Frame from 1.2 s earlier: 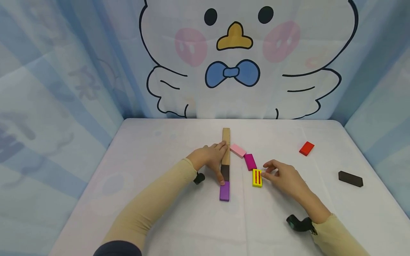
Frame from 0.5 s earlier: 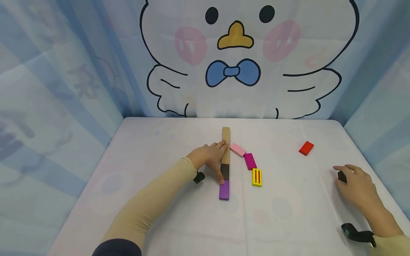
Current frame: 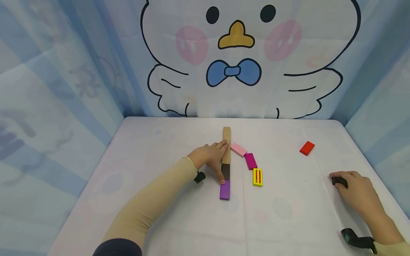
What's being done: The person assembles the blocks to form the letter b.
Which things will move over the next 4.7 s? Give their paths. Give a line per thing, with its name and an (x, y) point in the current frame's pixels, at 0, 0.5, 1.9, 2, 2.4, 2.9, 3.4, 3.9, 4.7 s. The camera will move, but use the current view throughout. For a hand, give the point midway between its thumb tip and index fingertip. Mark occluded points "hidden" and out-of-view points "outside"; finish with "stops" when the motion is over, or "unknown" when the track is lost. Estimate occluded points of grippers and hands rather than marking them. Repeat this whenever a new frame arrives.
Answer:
dark brown long block: (341, 182) (322, 184) (254, 197) (251, 196) (240, 194) (238, 195) stops
right hand: (335, 179) (317, 181) (251, 198) (247, 197) (236, 196) (232, 197) (230, 196) (266, 166) (310, 153)

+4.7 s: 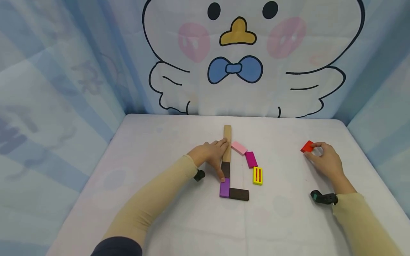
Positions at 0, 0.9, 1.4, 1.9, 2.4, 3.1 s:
red block: (308, 147) (296, 165) (284, 178) (271, 190) (259, 193) (256, 190)
right hand: (311, 149) (298, 168) (287, 183) (273, 194) (261, 198) (259, 195)

